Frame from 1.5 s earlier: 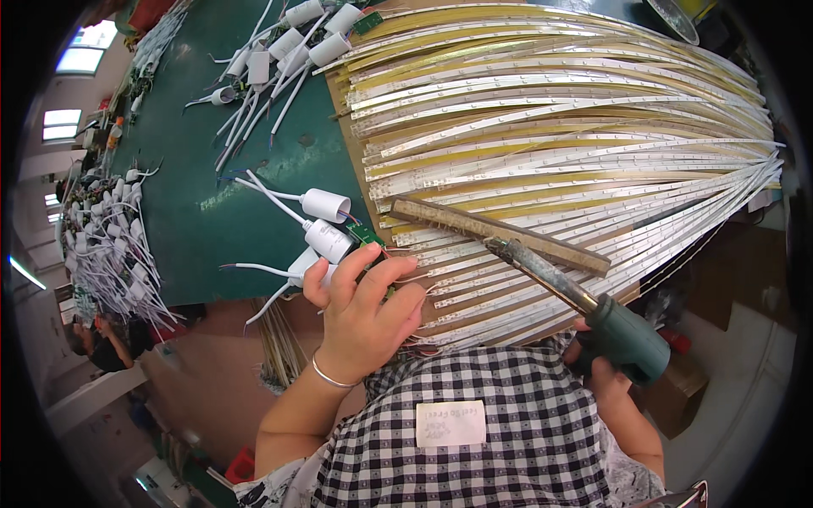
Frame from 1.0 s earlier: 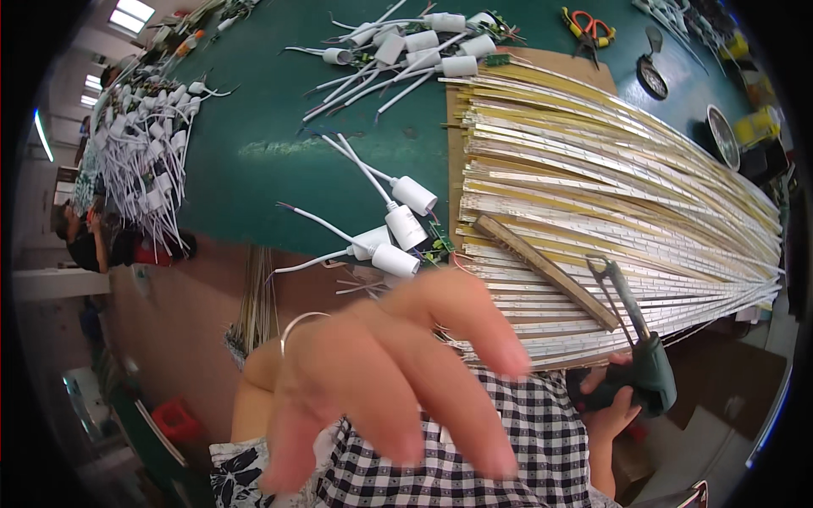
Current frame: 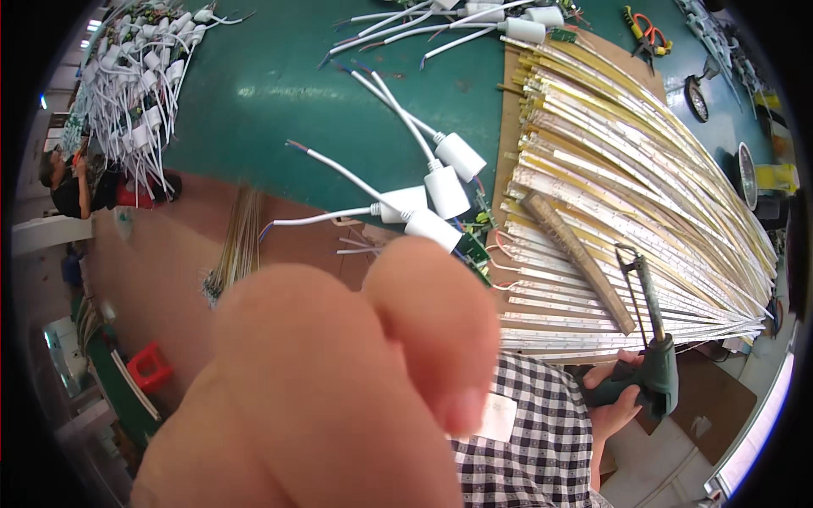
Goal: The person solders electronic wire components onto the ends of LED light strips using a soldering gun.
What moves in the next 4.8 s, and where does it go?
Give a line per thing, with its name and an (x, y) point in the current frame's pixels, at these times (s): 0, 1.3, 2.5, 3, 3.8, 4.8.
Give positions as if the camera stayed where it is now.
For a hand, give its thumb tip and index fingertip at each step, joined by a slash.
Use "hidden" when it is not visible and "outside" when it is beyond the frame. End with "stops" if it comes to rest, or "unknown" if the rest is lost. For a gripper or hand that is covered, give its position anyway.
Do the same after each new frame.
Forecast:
green soldering gun: (658, 358) (653, 353) (583, 278) (586, 275) (597, 389) (576, 389)
left hand: (515, 382)/(644, 299) (341, 93)/(345, 72) (526, 321)/(528, 321) (513, 311)/(518, 310) (495, 290)/(503, 289) (488, 290)/(504, 289)
right hand: (643, 391)/(635, 357) (633, 382)/(624, 353) (536, 332)/(548, 308) (543, 323)/(550, 309) (564, 405)/(575, 373) (555, 400)/(561, 384)

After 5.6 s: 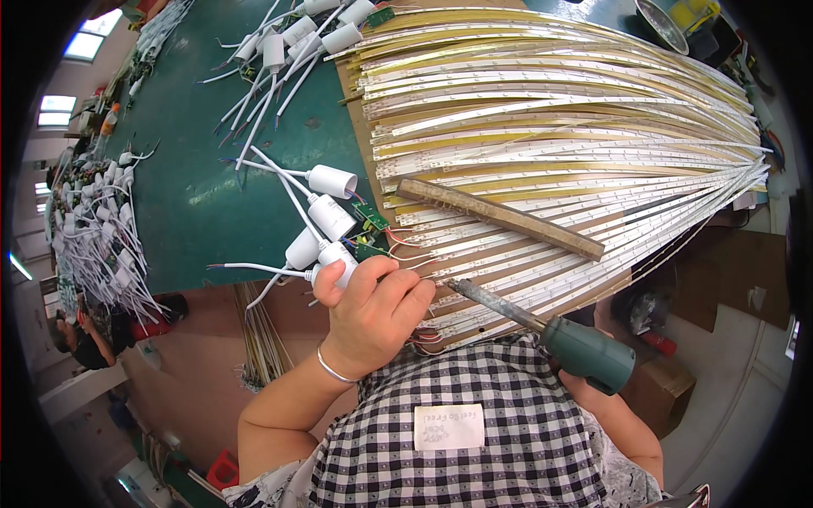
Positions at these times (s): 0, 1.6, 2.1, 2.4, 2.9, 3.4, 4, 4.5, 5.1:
green soldering gun: (572, 344) (565, 343) (585, 340) (566, 344) (646, 303) (764, 110) (735, 250) (660, 304) (635, 319)
right hand: (552, 368)/(549, 349) (549, 371)/(548, 349) (561, 370)/(559, 352) (551, 367)/(548, 346) (614, 333)/(613, 295) (749, 98)/(750, 104) (715, 284)/(721, 245) (633, 349)/(631, 295) (618, 357)/(602, 314)

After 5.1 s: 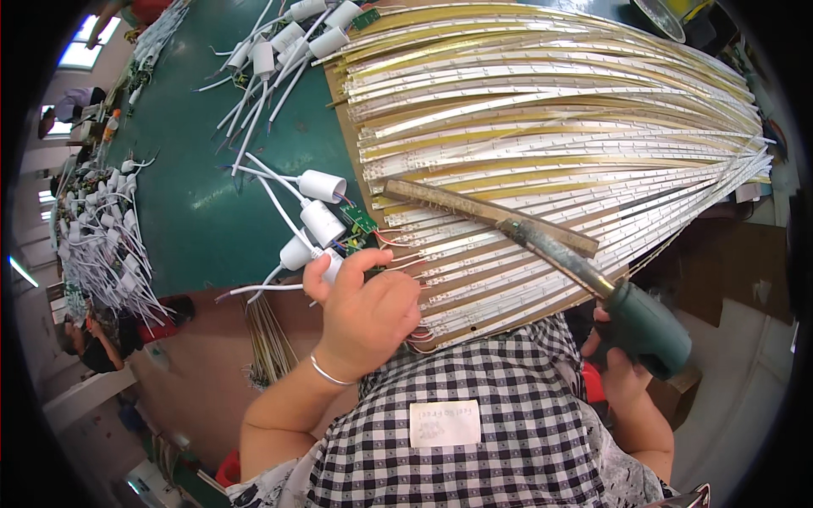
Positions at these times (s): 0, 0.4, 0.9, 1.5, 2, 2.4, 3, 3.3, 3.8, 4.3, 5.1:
green soldering gun: (633, 315) (609, 324) (584, 342) (564, 337) (576, 340) (563, 337) (607, 321) (617, 310) (645, 279) (572, 216) (644, 280)
white lamp socket with cable and circuit board: (330, 265) (327, 262) (331, 264) (332, 266) (332, 266) (332, 266) (332, 265) (333, 265) (347, 265) stops
right hand: (614, 355)/(599, 310) (585, 365)/(585, 316) (564, 364)/(561, 347) (553, 361)/(545, 342) (555, 362)/(553, 340) (550, 363)/(544, 341) (584, 355)/(575, 310) (593, 349)/(586, 306) (611, 328)/(603, 300) (615, 322)/(606, 290) (619, 318)/(610, 287)

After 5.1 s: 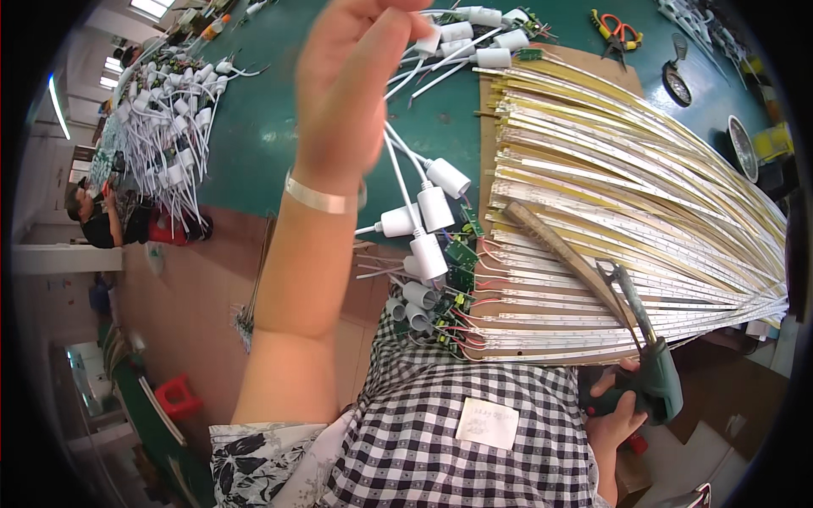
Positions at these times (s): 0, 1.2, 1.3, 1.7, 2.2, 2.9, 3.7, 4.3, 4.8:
green soldering gun: (656, 362) (652, 356) (652, 357) (654, 354) (647, 354) (646, 355) (609, 327) (555, 293) (573, 288)
white lamp socket with cable and circuit board: (428, 255) (428, 255) (428, 255) (428, 255) (428, 255) (428, 255) (419, 237) (430, 243) (435, 255)
left hand: (382, 29)/(398, 12) (357, 126)/(356, 116) (358, 132)/(360, 119) (340, 129)/(347, 122) (361, 146)/(366, 138) (359, 153)/(361, 148) (496, 328)/(500, 327) (498, 343)/(506, 338) (508, 352)/(518, 334)
right hand: (627, 387)/(625, 361) (623, 383)/(626, 356) (625, 385)/(629, 357) (622, 384)/(631, 354) (619, 385)/(626, 354) (617, 387)/(623, 354) (555, 360)/(566, 334) (515, 344)/(527, 322) (522, 342)/(529, 327)

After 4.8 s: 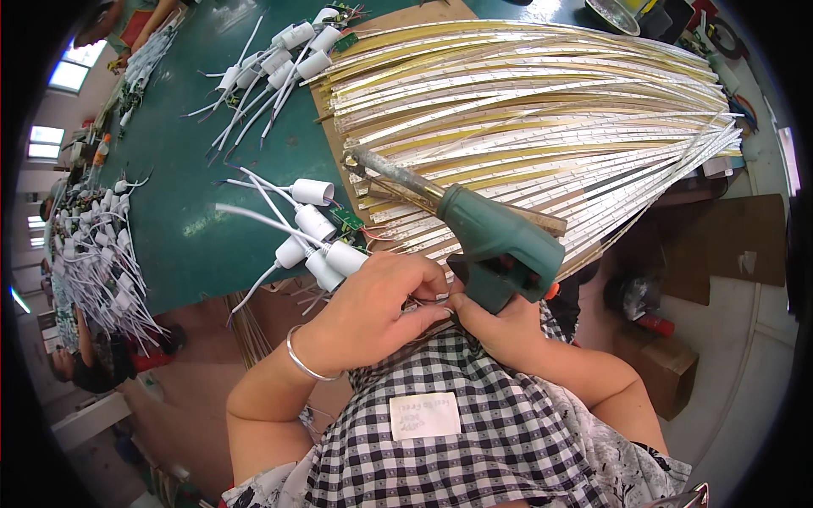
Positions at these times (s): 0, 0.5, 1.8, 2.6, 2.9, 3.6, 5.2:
green soldering gun: (480, 226) (479, 223) (487, 229) (494, 241) (496, 238) (571, 338) (574, 340)
white lamp socket with cable and circuit board: (346, 259) (342, 257) (324, 258) (326, 273) (326, 272) (327, 270) hidden
left hand: (440, 316)/(440, 295) (430, 311)/(438, 299) (371, 304)/(379, 303) (403, 307)/(411, 295) stops
right hand: (453, 300)/(454, 283) (455, 294)/(457, 273) (459, 299)/(461, 280) (472, 324)/(465, 256) (472, 321)/(465, 257) (549, 363)/(544, 336) (549, 363)/(548, 346)

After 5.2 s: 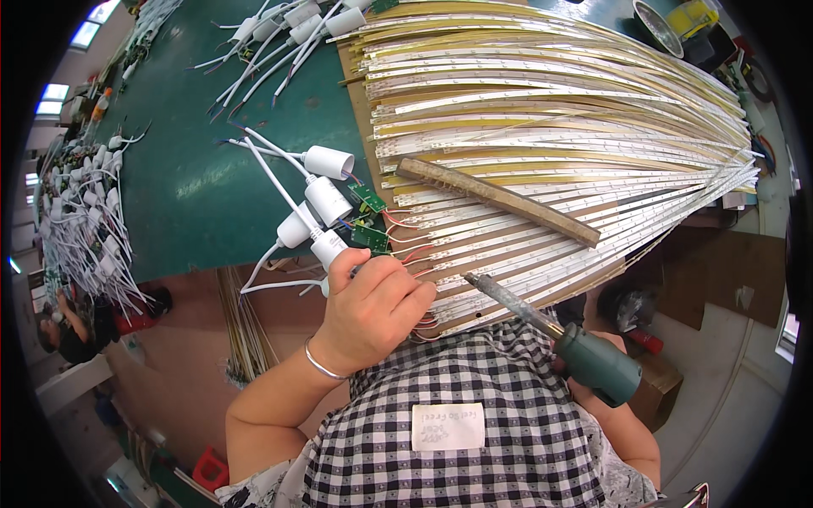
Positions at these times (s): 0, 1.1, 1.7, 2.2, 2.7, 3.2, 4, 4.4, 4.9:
green soldering gun: (584, 353) (576, 351) (574, 351) (564, 347) (618, 320) (653, 273) (635, 260) (669, 245) (629, 223)
right hand: (557, 373)/(558, 355) (552, 369)/(561, 335) (552, 367)/(561, 335) (550, 367)/(554, 338) (597, 358)/(579, 314) (645, 320)/(608, 279) (635, 309)/(600, 257) (673, 289)/(629, 252) (637, 239)/(613, 226)

